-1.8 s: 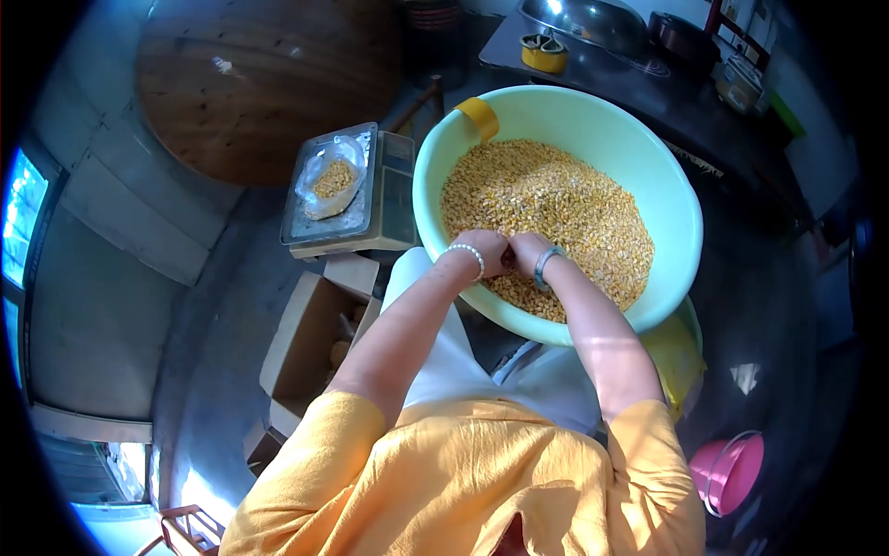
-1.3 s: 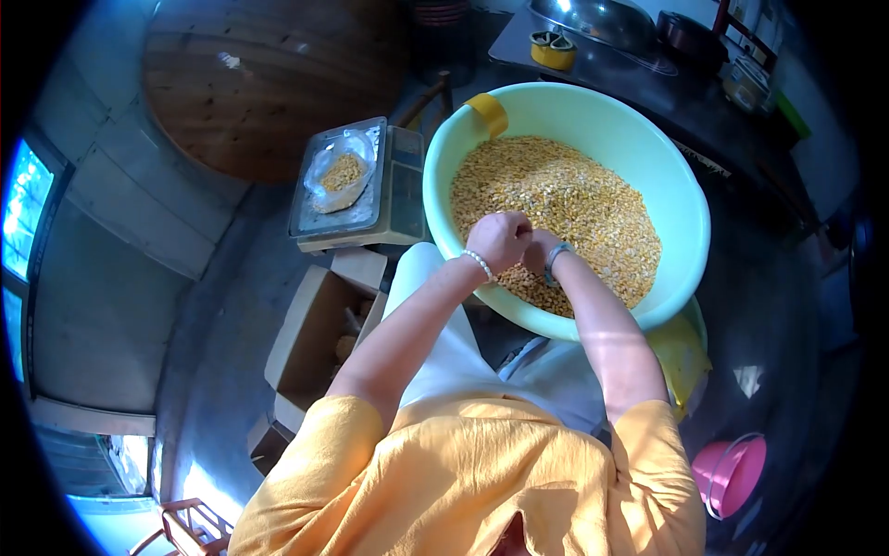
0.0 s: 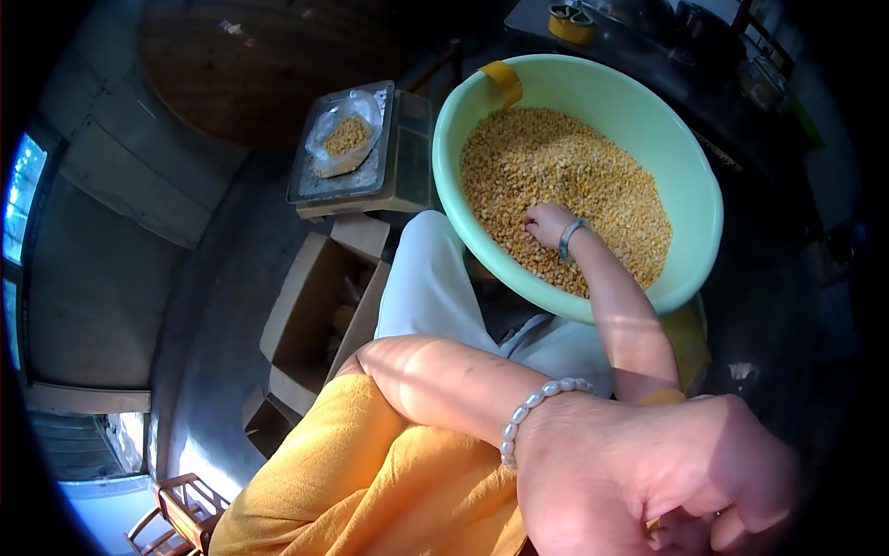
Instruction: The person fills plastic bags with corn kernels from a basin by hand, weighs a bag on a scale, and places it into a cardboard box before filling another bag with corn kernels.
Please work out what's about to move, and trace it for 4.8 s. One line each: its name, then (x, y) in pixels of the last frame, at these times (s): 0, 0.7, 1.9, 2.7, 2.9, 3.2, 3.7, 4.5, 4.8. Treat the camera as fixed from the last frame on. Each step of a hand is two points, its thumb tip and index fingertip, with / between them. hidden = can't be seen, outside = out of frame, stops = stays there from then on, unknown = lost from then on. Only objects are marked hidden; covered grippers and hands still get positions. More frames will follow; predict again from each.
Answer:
left hand: outside (591, 217)/(590, 203) (347, 125)/(337, 127) (354, 125)/(347, 124) (346, 123)/(344, 126) (343, 118)/(341, 121) (513, 196)/(513, 200) (527, 219)/(521, 213) (526, 218)/(524, 213)

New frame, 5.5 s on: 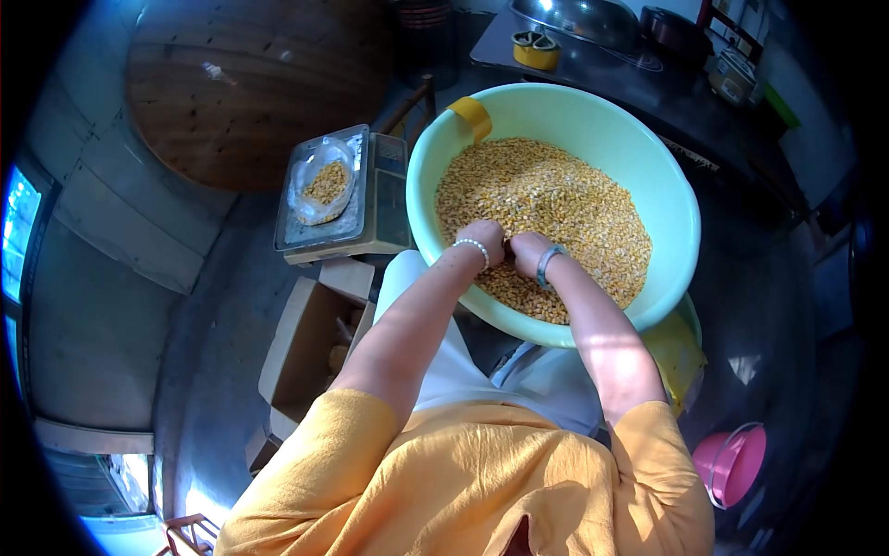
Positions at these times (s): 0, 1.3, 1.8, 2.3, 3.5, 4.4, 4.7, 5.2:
clear plastic bag of corn kernels: (325, 183) (325, 183) (325, 183) (325, 183) (323, 183) (333, 186) (331, 188) (325, 137)
left hand: (500, 249)/(495, 247) (473, 285)/(479, 275) (445, 285)/(453, 276) (311, 231)/(302, 235) (290, 188)/(292, 193) (332, 132)/(318, 139) (316, 142)/(316, 138) (301, 58)/(301, 54)
right hand: (520, 258)/(517, 255) (506, 255)/(505, 253) (506, 253)/(504, 253) (504, 252)/(504, 253) (504, 254)/(502, 253) (503, 251)/(503, 254) (504, 250)/(503, 254) (509, 243)/(505, 246)

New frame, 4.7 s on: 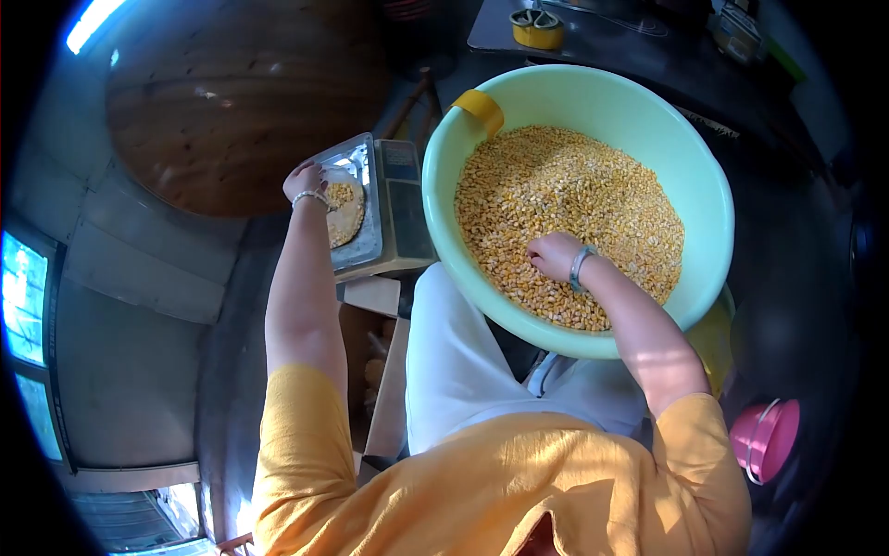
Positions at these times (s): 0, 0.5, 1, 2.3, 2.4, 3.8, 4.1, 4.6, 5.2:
clear plastic bag of corn kernels: (342, 208) (329, 164) (579, 192) (585, 259) (580, 254) (582, 279) (590, 283) (574, 275) (575, 271)
left hand: (317, 164)/(316, 159) (279, 82)/(280, 76) (477, 43)/(480, 44) (549, 170)/(546, 168) (547, 177)/(546, 172) (543, 262)/(539, 250) (565, 239)/(573, 227) (531, 213)/(539, 204) (536, 207)/(532, 206)
right hand: (535, 257)/(534, 260) (539, 249)/(535, 251) (608, 164)/(604, 163) (565, 206)/(554, 214) (569, 191)/(559, 200) (560, 209)/(554, 228) (571, 203)/(562, 226) (550, 220)/(549, 219) (554, 200)/(551, 197)

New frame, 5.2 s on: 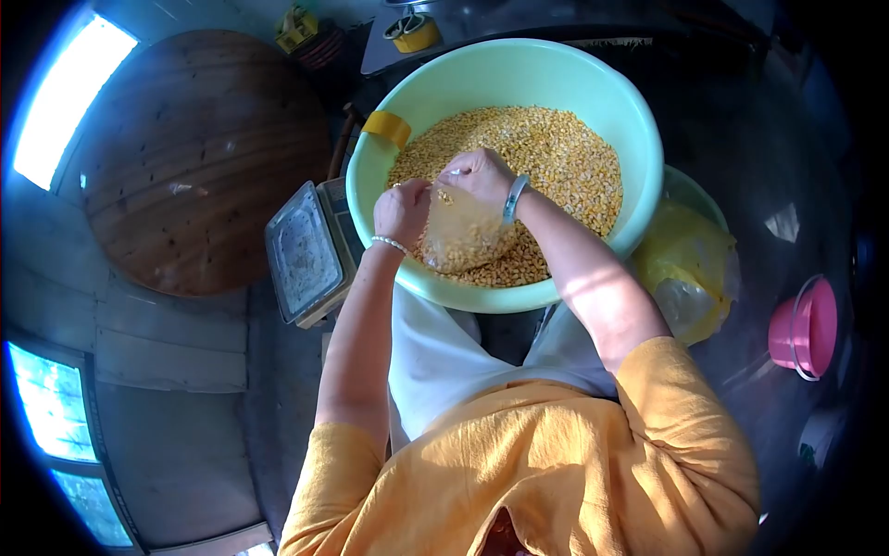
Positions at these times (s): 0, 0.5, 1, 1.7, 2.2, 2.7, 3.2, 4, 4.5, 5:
clear plastic bag of corn kernels: (465, 231) (465, 233) (466, 228) (475, 241) (466, 232) (472, 221) (272, 330) (372, 417) (392, 425) (395, 417)
left hand: (429, 190)/(429, 191) (414, 208)/(412, 209) (435, 177)/(433, 175) (467, 205)/(465, 201) (459, 204)/(456, 191) (455, 192)/(456, 198) (251, 301)/(258, 295) (356, 411)/(357, 411) (377, 424)/(380, 425) (398, 416)/(401, 416)
right hand: (442, 178)/(441, 177) (482, 189)/(485, 190) (444, 185)/(438, 184) (447, 185)/(446, 184) (447, 186)/(443, 188) (491, 122)/(480, 130) (494, 127)/(483, 134) (506, 147)/(496, 150) (522, 150)/(516, 152) (523, 161)/(519, 160)

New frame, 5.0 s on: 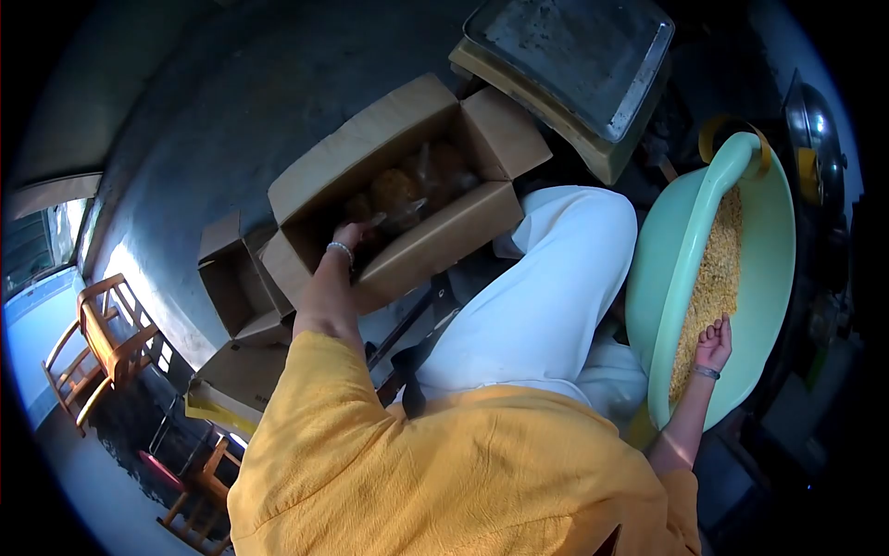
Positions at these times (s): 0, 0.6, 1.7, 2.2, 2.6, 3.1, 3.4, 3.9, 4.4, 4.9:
left hand: (368, 225)/(368, 225) (372, 228)/(370, 225) (422, 198)/(423, 193) (659, 287)/(670, 283) (678, 393)/(669, 373) (675, 385)/(682, 352) (675, 381)/(683, 353) stops
right hand: (726, 322)/(725, 312) (722, 320)/(720, 311) (685, 359)/(681, 350) (662, 367)/(668, 344) (665, 369)/(666, 354) (722, 407)/(725, 398) (659, 475)/(664, 473) (596, 421)/(591, 420) (621, 457)/(620, 454) (661, 474)/(658, 473)

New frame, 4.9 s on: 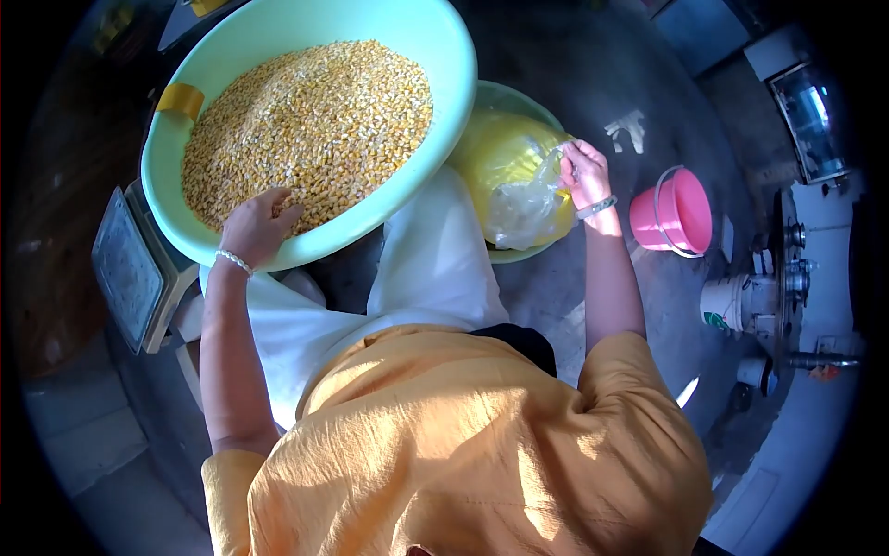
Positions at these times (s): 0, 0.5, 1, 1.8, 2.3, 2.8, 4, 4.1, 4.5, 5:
clear plastic bag: (535, 202) (524, 113) (302, 158) (230, 155) (219, 154) (251, 149) (253, 166) stops
left hand: (297, 211)/(285, 195) (295, 209)/(282, 195) (311, 134)/(281, 94) (210, 177)/(203, 162) (188, 157)/(173, 138) (233, 216)/(240, 213) (238, 204)/(232, 167) (234, 199)/(228, 171) (244, 176)/(248, 163) (262, 205)/(267, 183)
right hand: (569, 144)/(564, 150) (565, 79)/(552, 52) (241, 86)/(217, 72) (261, 140)/(253, 123) (255, 136)/(267, 136) (274, 93)/(284, 98) (286, 147)/(285, 131) (286, 144)/(286, 131) (295, 151)/(286, 152) (283, 131)/(256, 126)

